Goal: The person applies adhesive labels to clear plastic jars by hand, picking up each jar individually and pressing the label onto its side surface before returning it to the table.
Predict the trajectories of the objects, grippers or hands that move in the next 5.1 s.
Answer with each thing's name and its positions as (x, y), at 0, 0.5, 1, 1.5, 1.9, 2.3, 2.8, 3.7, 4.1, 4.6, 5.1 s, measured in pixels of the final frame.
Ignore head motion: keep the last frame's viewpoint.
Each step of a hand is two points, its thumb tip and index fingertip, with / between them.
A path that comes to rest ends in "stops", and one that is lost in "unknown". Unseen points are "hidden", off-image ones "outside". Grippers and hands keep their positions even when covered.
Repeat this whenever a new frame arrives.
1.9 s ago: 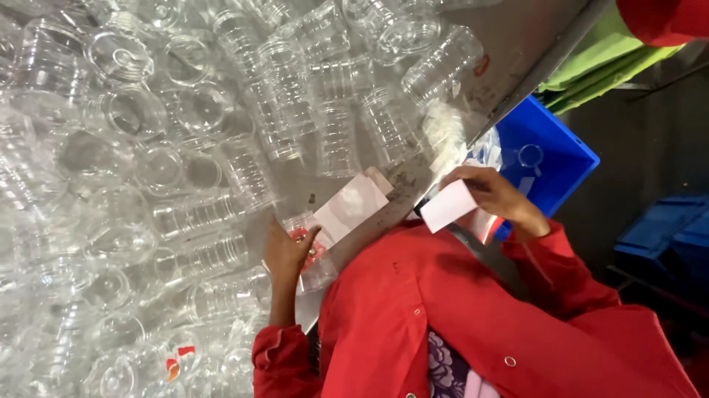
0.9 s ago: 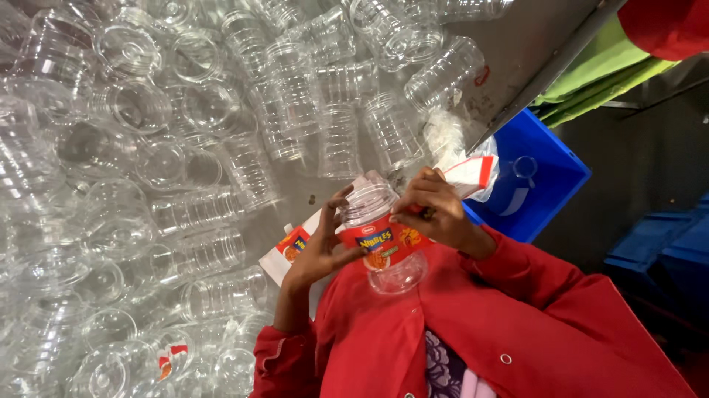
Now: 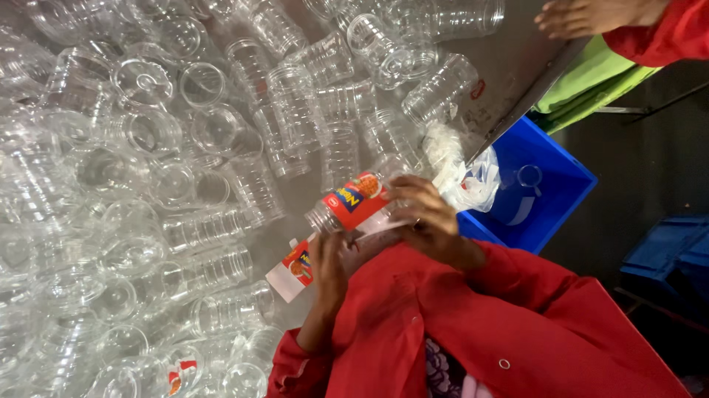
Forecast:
clear plastic jar: (339, 157) (339, 157) (339, 157) (339, 157) (339, 157) (339, 157) (339, 157) (339, 157) (339, 157) (339, 157) (335, 186)
red printed label with white back: (355, 216) (355, 216) (355, 216) (355, 216) (353, 214) (383, 240) (385, 237) (386, 232) (390, 233) (401, 237) (457, 228)
left hand: (336, 233)/(347, 232) (338, 241)/(336, 238) (362, 238)/(338, 205) (356, 242)/(339, 211) (356, 226)/(327, 197) (372, 228)/(366, 227) (372, 241)/(361, 244) (383, 231)/(376, 227) (378, 226)/(372, 220) (384, 226)/(385, 212) (342, 214)/(310, 181)
right hand: (398, 230)/(394, 224) (387, 211)/(382, 161) (378, 189)/(382, 183) (369, 209)/(364, 188) (362, 191)/(362, 187) (372, 211)/(371, 205) (420, 174)/(414, 183) (394, 212)/(396, 205) (425, 186)/(421, 191) (430, 227)/(422, 206) (463, 208)/(453, 209)

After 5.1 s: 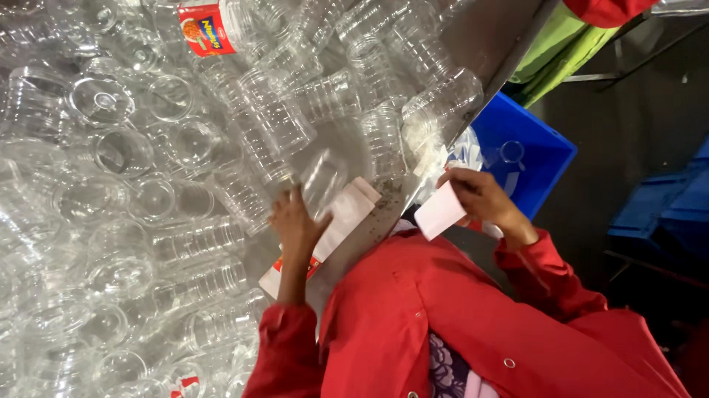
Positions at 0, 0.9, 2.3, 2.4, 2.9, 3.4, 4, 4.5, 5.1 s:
clear plastic jar: (318, 186) (377, 246) (344, 203) (340, 149) hidden hidden hidden hidden hidden
red printed label with white back: (442, 210) (379, 253) (340, 206) (332, 150) hidden hidden hidden hidden hidden
red printed label with white back: (348, 212) (348, 212) (348, 212) (348, 212) (348, 212) (345, 214) (362, 237) (351, 245) (370, 290)
left hand: (330, 213)/(293, 184) (342, 239)/(336, 203) (337, 230)/(337, 227) (309, 225)/(302, 213) (331, 227)/(313, 213) (340, 221)/(315, 202) (360, 233)/(357, 227) (327, 230)/(322, 220) (367, 221)/(344, 182)
right hand: (447, 189)/(437, 191) (373, 237)/(378, 225) (373, 193)/(355, 158) (369, 167)/(388, 102) (358, 198)/(359, 191) (348, 185)/(351, 180) (360, 222)/(357, 217) (380, 217)/(365, 220) (383, 231)/(379, 226)

